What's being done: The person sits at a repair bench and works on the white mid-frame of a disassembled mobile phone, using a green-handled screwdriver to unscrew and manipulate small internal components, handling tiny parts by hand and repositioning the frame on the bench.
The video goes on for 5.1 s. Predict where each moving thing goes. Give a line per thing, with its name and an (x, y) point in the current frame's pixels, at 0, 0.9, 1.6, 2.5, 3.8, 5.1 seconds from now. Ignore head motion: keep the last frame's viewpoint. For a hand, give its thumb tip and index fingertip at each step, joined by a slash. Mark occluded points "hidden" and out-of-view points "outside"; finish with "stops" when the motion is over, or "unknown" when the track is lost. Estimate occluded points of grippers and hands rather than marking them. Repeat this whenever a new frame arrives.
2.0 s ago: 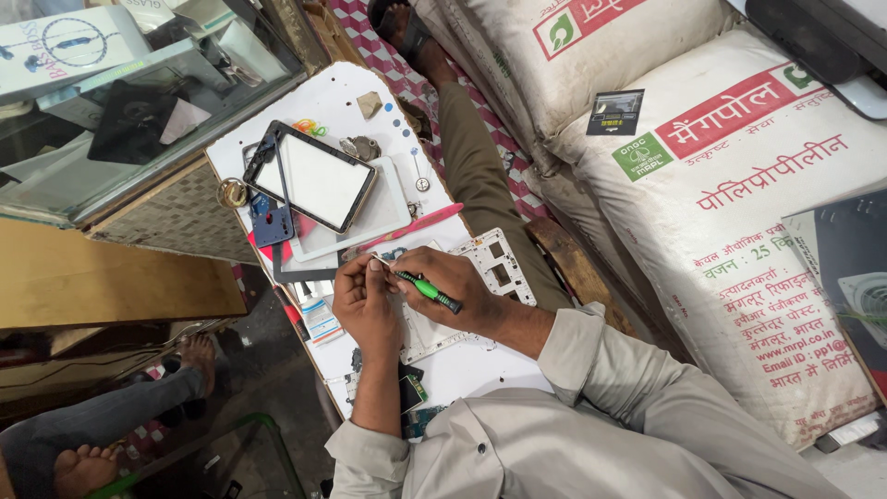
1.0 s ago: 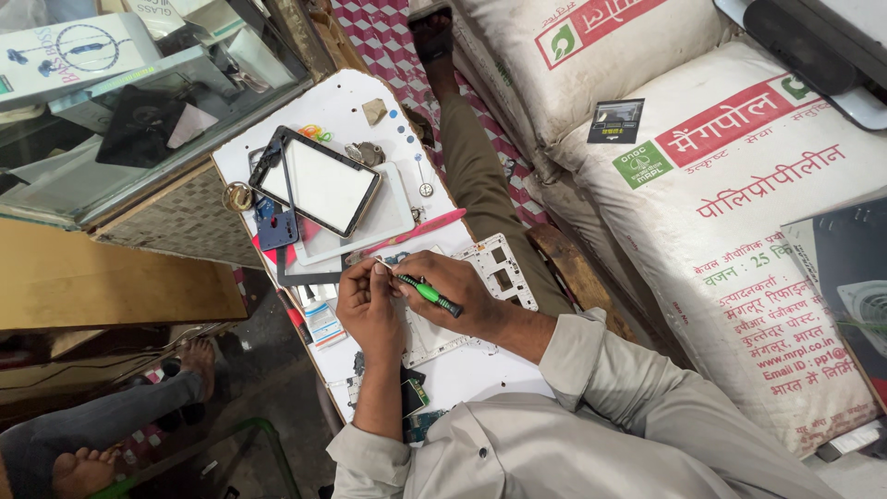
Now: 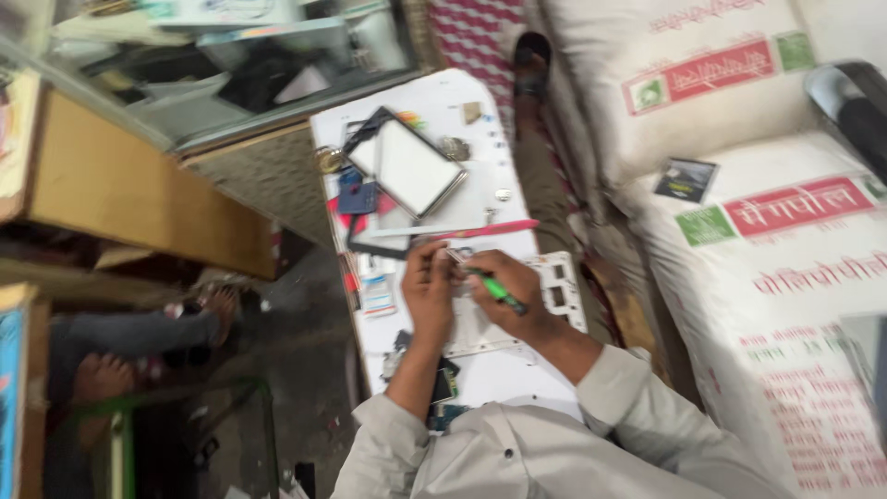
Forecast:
left hand: (442, 254)/(444, 246) (455, 242)/(455, 234) (454, 245)/(454, 238) stops
right hand: (471, 275)/(469, 262) (476, 265)/(477, 252) (475, 267)/(473, 256) (481, 268)/(478, 258) stops

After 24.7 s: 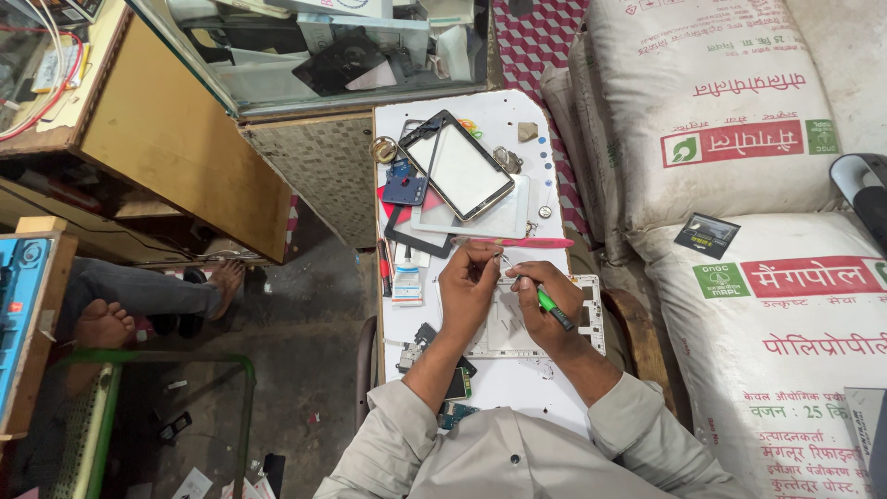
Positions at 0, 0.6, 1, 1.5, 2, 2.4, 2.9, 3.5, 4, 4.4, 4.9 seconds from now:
left hand: (496, 259)/(495, 256) (497, 258)/(491, 259) (500, 259)/(494, 245) stops

